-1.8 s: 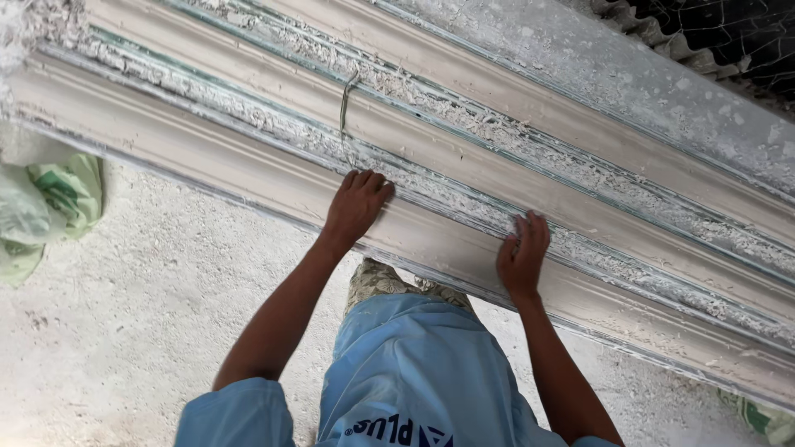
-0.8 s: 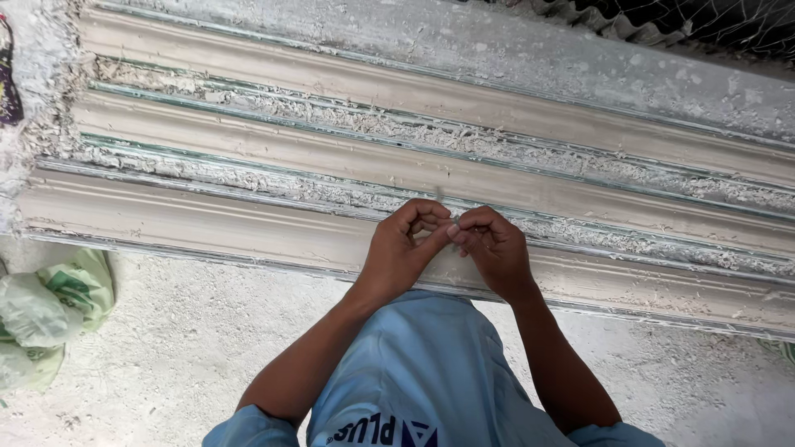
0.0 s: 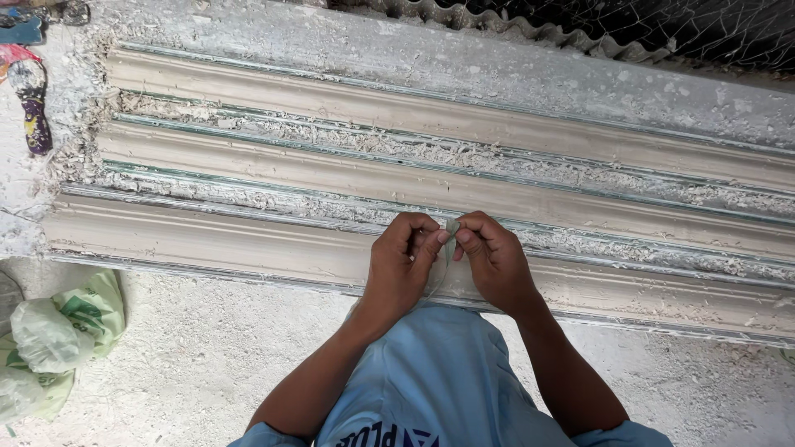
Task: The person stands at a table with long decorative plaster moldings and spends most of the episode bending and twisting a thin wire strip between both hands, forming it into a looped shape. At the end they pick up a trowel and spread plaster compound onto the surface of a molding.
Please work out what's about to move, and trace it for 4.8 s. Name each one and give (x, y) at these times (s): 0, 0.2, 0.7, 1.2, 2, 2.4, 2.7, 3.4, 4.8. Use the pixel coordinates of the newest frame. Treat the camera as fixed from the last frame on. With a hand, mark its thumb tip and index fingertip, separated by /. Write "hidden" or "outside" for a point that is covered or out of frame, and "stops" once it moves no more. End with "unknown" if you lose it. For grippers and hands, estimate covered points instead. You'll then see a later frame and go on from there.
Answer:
pale green strip: (450, 236) (449, 234) (450, 230) (448, 219) (428, 231) (356, 249) (375, 302) (422, 337) (399, 364)
left hand: (440, 235)/(434, 231) (442, 231)/(441, 221) (441, 236)/(441, 224) (446, 233)/(445, 208) (413, 243)/(412, 231) (344, 271)/(340, 260) (366, 328)/(361, 322) (429, 356)/(414, 350) (396, 391)/(389, 382)
right hand: (461, 234)/(451, 235) (458, 235)/(452, 232) (458, 233)/(451, 230) (458, 229)/(451, 220) (425, 242)/(424, 227) (364, 243)/(366, 236) (378, 291)/(379, 283) (420, 327)/(414, 326) (397, 359)/(399, 357)

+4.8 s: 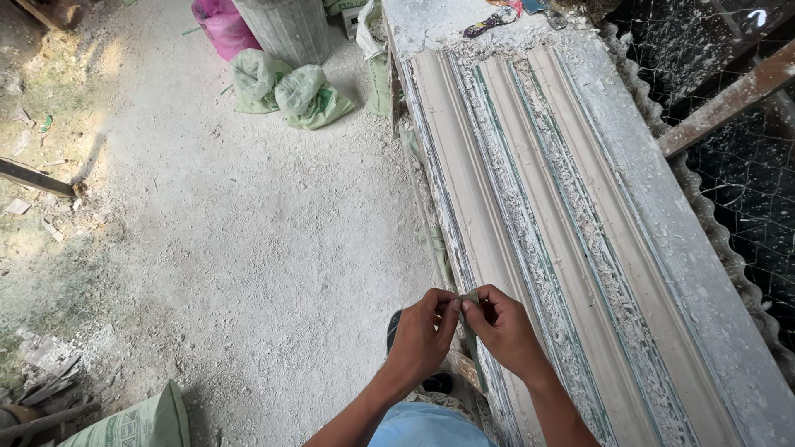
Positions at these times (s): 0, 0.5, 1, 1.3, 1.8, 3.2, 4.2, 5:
pale green strip: (468, 304) (453, 307) (461, 288) (503, 280) (509, 257) (418, 249) (423, 240) (429, 249)
left hand: (456, 305)/(453, 300) (443, 301)/(438, 293) (435, 295)/(434, 287) (400, 291)/(403, 293) (380, 254)/(386, 258) (410, 256)/(405, 247) (413, 246)/(411, 245) (417, 250)/(413, 251)
right hand: (465, 305)/(463, 309) (448, 298)/(451, 302) (461, 276)/(458, 281) (569, 235)/(561, 238) (527, 245)/(519, 240) (422, 256)/(423, 254) (426, 249)/(427, 246) (426, 259)/(427, 255)

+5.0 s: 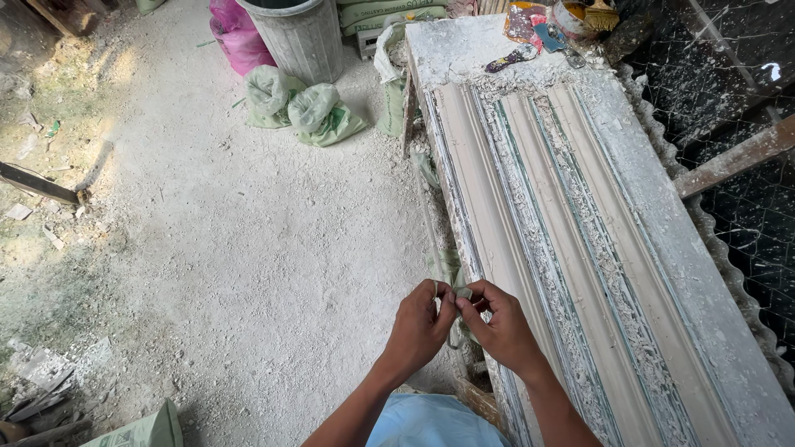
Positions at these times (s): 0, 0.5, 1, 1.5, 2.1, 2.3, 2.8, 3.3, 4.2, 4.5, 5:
pale green strip: (462, 294) (455, 292) (646, 364) (647, 346) (559, 301) (569, 287) (588, 297) (572, 227) (582, 208) (659, 252) (777, 349)
pair of thin green strands: (436, 289) (411, 278) (352, 316) (386, 292) (506, 243) (527, 237) (546, 229) (541, 205) stops
single thin green strand: hidden hidden hidden hidden hidden hidden hidden hidden hidden (552, 222) (534, 166)
left hand: (453, 296)/(447, 296) (424, 274)/(424, 279) (333, 284)/(335, 288) (385, 261)/(387, 264) (532, 199)/(528, 210) (565, 192)/(557, 205) (593, 196)/(579, 168) (576, 214)/(576, 214) (578, 209)/(576, 201) (548, 197)/(548, 197) (535, 164)/(532, 165)
right hand: (458, 304)/(458, 299) (457, 321)/(461, 320) (729, 351)/(718, 357) (693, 328)/(688, 332) (578, 282)/(575, 282) (585, 277)/(581, 280) (606, 295)/(602, 291) (576, 233)/(575, 232) (578, 217)/(584, 212) (666, 257)/(661, 249) outside

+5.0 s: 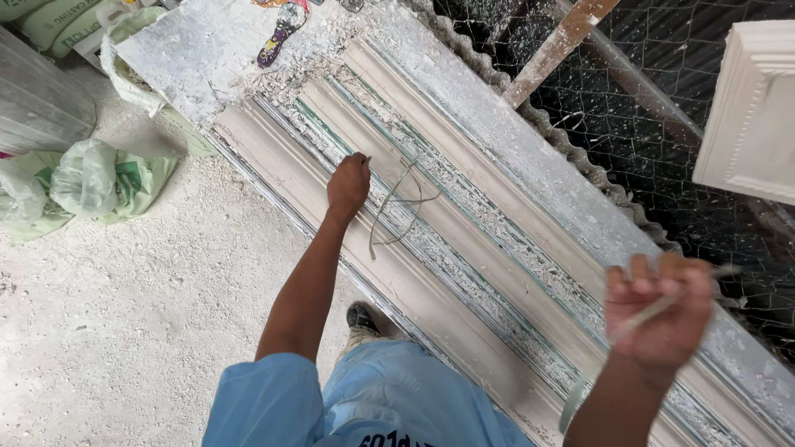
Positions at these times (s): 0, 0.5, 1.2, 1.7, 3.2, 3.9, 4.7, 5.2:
pale green strip: (652, 310) (449, 240) (380, 289) (379, 301) (208, 437) (266, 396) (278, 373) (250, 380)
left hand: (367, 160)/(365, 160) (445, 291)/(442, 272) (324, 258)/(343, 260) (366, 305)/(376, 298) outside/(170, 424) (205, 416)/(207, 407) (248, 408)/(247, 405) outside/(227, 437)
right hand: (701, 282)/(678, 295) (463, 223)/(458, 226) (387, 227)/(380, 235) (391, 266)/(379, 278) (225, 401)/(231, 416) (310, 355)/(293, 347) (266, 393)/(253, 386) (272, 384)/(263, 377)

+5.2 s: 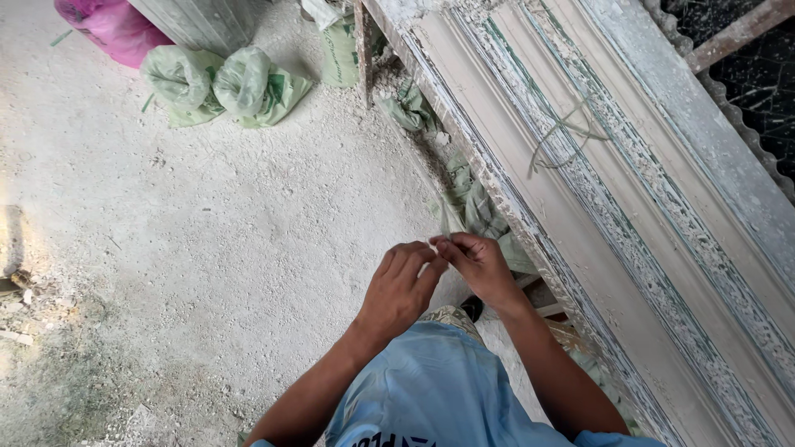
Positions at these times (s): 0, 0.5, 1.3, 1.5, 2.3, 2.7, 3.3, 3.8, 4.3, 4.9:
pale green strip: (443, 231) (422, 243) (382, 264) (373, 261) (385, 248) (378, 251) (373, 247) (390, 244) (402, 247) (411, 252)
left hand: (433, 273)/(442, 256) (433, 302)/(453, 295) (373, 250)/(380, 255) (363, 246)/(370, 249) (383, 261)/(376, 251) (372, 264)/(369, 254) (368, 257)/(376, 249) (384, 252)/(386, 251) (405, 254)/(400, 254) (417, 264)/(411, 243)
right hand: (444, 249)/(434, 244) (450, 289)/(444, 287) (385, 252)/(385, 250) (380, 253)/(374, 244) (396, 242)/(397, 237) (393, 248)/(386, 241) (388, 257)/(379, 242) (398, 252)/(396, 245) (420, 250)/(422, 244) (435, 242)/(436, 237)

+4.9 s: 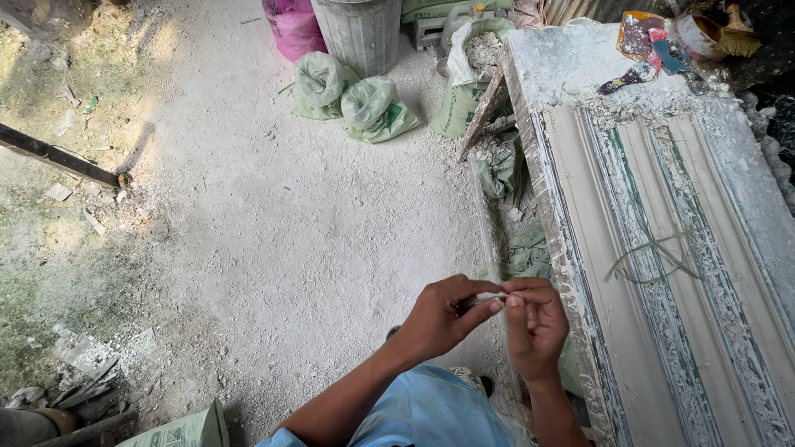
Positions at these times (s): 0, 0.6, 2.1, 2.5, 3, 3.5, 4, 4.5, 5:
pale green strip: (491, 297) (488, 306) (468, 298) (492, 291) (500, 305) (488, 290) (479, 291) (481, 294) (515, 286)
left hand: (495, 309)/(495, 289) (482, 287)/(486, 299) (460, 273)/(471, 271) (457, 288)/(475, 295) (495, 328)/(496, 329) (478, 277)/(466, 281) (470, 267)/(461, 261) (449, 287)/(464, 303) (508, 304)/(500, 305)
right hand: (514, 298)/(518, 294) (502, 306)/(494, 302) (483, 329)/(492, 324) (527, 296)/(529, 296) (527, 296)/(527, 294) (511, 307)/(514, 306) (492, 313)/(500, 311) (519, 295)/(518, 296) (538, 290)/(538, 288)

